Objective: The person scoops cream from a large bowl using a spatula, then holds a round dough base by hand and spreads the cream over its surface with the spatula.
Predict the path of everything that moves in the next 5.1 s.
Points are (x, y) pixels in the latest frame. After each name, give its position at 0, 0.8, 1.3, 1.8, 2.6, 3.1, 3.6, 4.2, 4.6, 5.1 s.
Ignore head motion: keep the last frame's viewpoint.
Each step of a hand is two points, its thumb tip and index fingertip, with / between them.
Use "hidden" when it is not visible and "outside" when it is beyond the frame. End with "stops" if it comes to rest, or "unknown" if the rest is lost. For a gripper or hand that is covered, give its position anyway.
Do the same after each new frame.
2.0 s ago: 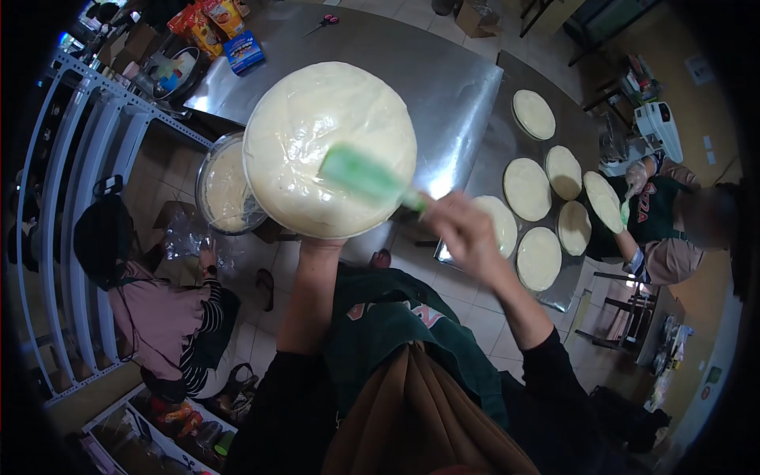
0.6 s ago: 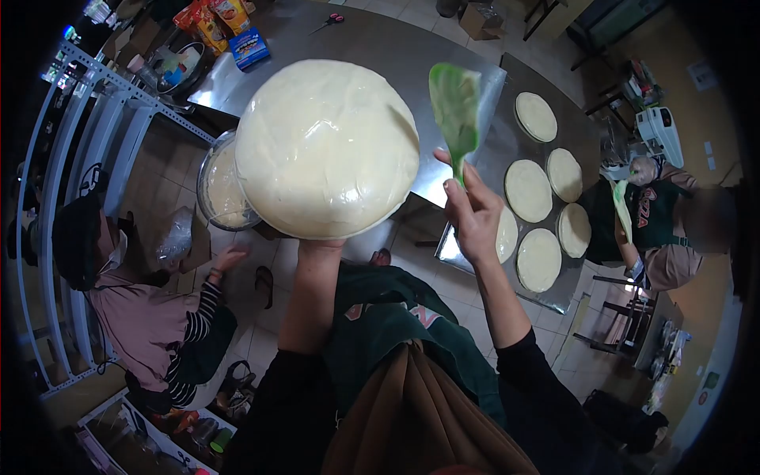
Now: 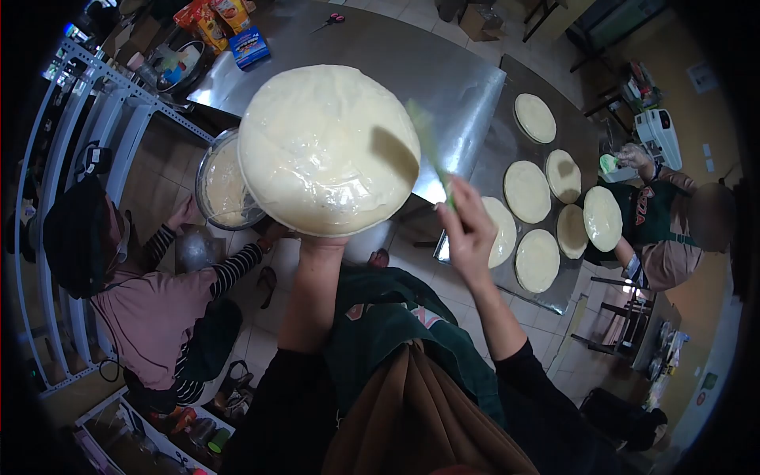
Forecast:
green spatula: (444, 180) (420, 187) (397, 238) (415, 237) (402, 268) (472, 203) (441, 256) (455, 223) (403, 265) (443, 237)
round dough base on a pan: hidden hidden (339, 163) (348, 160) (343, 170) (368, 181) (355, 174) (341, 168) (346, 170) (349, 177)
right hand: (430, 214)/(431, 185) (448, 220)/(437, 198) (425, 254)/(415, 233) (430, 251)/(425, 234) (403, 274)/(403, 253) (465, 228)/(467, 204) (452, 269)/(450, 253) (454, 261)/(450, 239) (432, 275)/(424, 255) (448, 262)/(446, 242)

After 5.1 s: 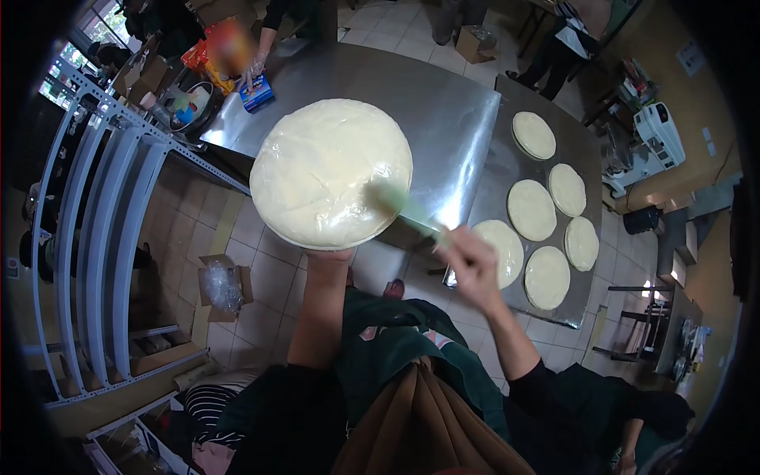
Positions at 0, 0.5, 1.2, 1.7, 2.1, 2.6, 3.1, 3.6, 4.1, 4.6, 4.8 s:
green spatula: (430, 226) (453, 186) (394, 280) (430, 219) (409, 257) (420, 229) (412, 244) (431, 184) (427, 209) (438, 208) (396, 271)
round dough base on a pan: (331, 175) (337, 164) (339, 174) (341, 174) (337, 167) (342, 161) (334, 161) (330, 160) (327, 168) (332, 167) (334, 167)
left hand: (292, 216)/(318, 175) (291, 211)/(317, 172) (303, 211)/(333, 178) (295, 203)/(325, 169) (290, 201)/(320, 164) (299, 203)/(321, 171) (287, 200)/(316, 165) (289, 203)/(314, 169) (306, 208)/(326, 174) unknown
right hand: (440, 254)/(433, 229) (439, 213)/(435, 185) (426, 283)/(409, 255) (438, 248)/(433, 222) (412, 264)/(407, 243) (436, 243)/(431, 216) (428, 258)/(420, 232) (420, 207)/(419, 183) (416, 231)/(415, 206) (438, 245)/(430, 219) (416, 270)/(407, 248)

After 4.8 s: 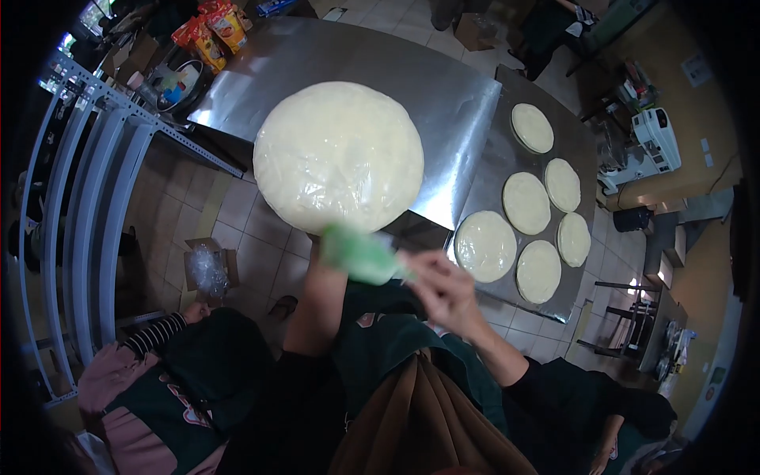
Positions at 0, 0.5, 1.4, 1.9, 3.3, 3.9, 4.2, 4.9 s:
green spatula: (399, 271) (448, 188) (404, 276) (450, 187) (443, 213) (423, 233) (469, 200) (387, 133)
round dough base on a pan: (335, 156) (340, 156) (331, 161) (338, 155) hidden hidden (344, 157) (373, 207)
right hand: (419, 270)/(412, 248) (434, 213)/(434, 187) (413, 279)/(407, 260) (439, 207)/(432, 185) (426, 249)/(423, 233) (411, 253)/(406, 233) (463, 214)/(459, 192) (414, 149)/(399, 136)

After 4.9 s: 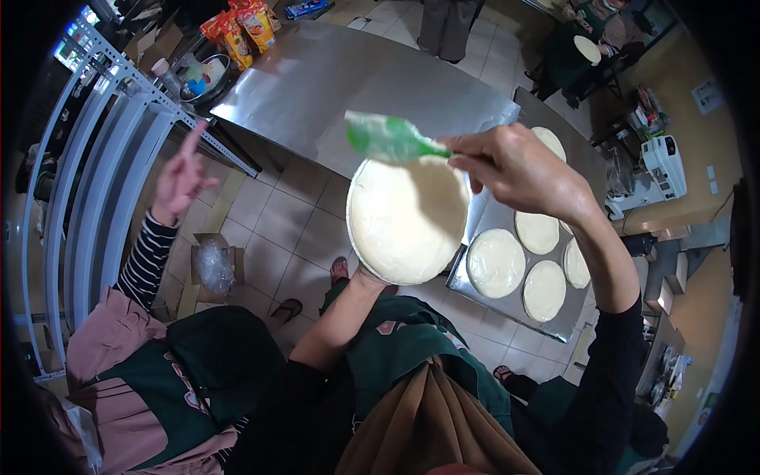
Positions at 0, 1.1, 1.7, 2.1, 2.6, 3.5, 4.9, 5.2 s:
green spatula: (435, 148) (432, 231) (429, 282) (426, 286) (449, 247) (431, 270) (406, 295) (405, 280)
round dough base on a pan: (407, 216) (423, 211) (411, 210) (404, 210) (396, 209) (374, 187) (366, 167) (364, 169)
right hand: (459, 166)/(444, 152) (467, 226)/(440, 211) (451, 273)/(422, 253) (452, 281)/(421, 259) (466, 267)/(450, 242) (458, 281)/(441, 255) (433, 296)/(420, 271) (433, 283)/(419, 257)

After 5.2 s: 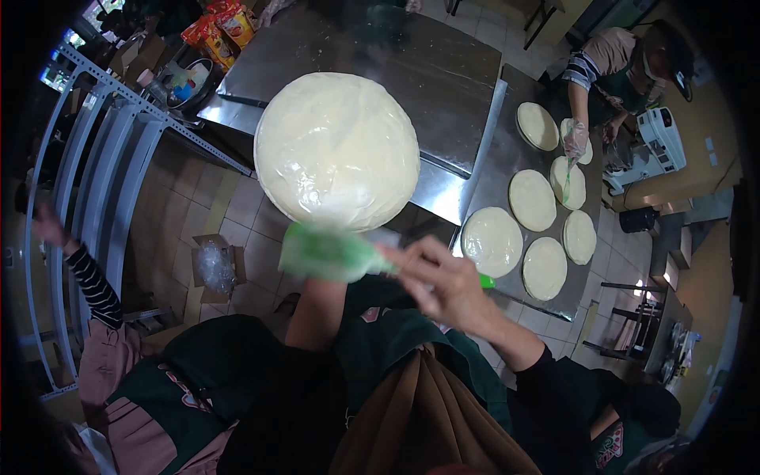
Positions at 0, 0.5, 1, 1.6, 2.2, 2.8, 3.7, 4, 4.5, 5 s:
green spatula: (382, 261) (414, 220) (391, 261) (421, 222) (442, 234) (568, 345) (587, 378) (598, 376) (636, 343) (634, 328)
round dough base on a pan: (337, 152) (325, 145) (330, 137) (325, 144) (345, 137) (437, 191) (566, 264) (583, 270) (595, 277) (606, 283)
left hand: (303, 193)/(328, 155) (293, 187)/(325, 152) (295, 187)/(326, 145) (287, 198)/(320, 146) (309, 148)/(332, 127) (422, 183)/(444, 183) (572, 248)/(584, 255) (590, 258)/(598, 262) unknown
right hand: (414, 263)/(394, 235) (402, 238)/(399, 213) (400, 254)/(395, 230) (409, 255)/(406, 231) (431, 252)/(418, 235) (565, 345)/(565, 334) (588, 376)/(588, 370) (598, 375)/(598, 369) (635, 344)/(633, 338) (634, 330)/(631, 325)

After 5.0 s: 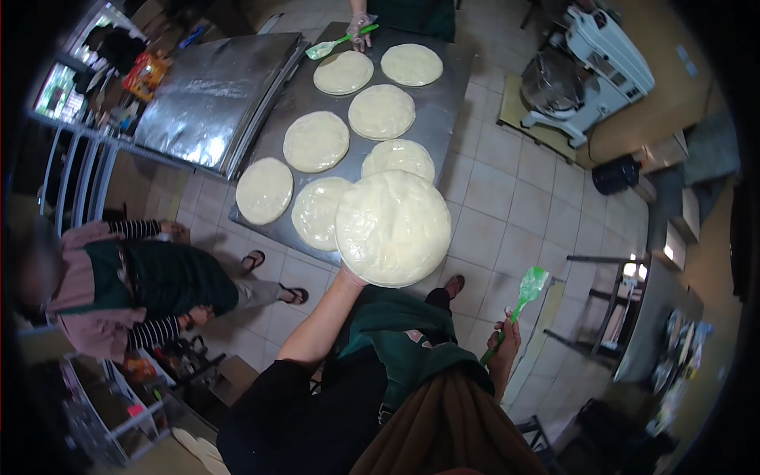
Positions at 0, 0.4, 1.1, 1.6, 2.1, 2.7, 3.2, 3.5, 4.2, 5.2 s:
green spatula: (513, 316) (585, 266) (562, 146) (539, 109) (522, 94) (469, 70) (483, 98) (493, 95) (464, 103) (451, 121)
round dough base on a pan: (393, 228) (391, 182) (387, 116) (350, 50) (355, 47) stops
right hand: (510, 320)/(508, 310) (581, 265)/(578, 259) (561, 151)/(554, 147) (541, 113)/(536, 113) (526, 97)/(521, 100) (474, 73)/(468, 76) (488, 98)/(481, 105) (498, 97)/(493, 102) (474, 108)/(469, 111) (464, 131)/(458, 132)

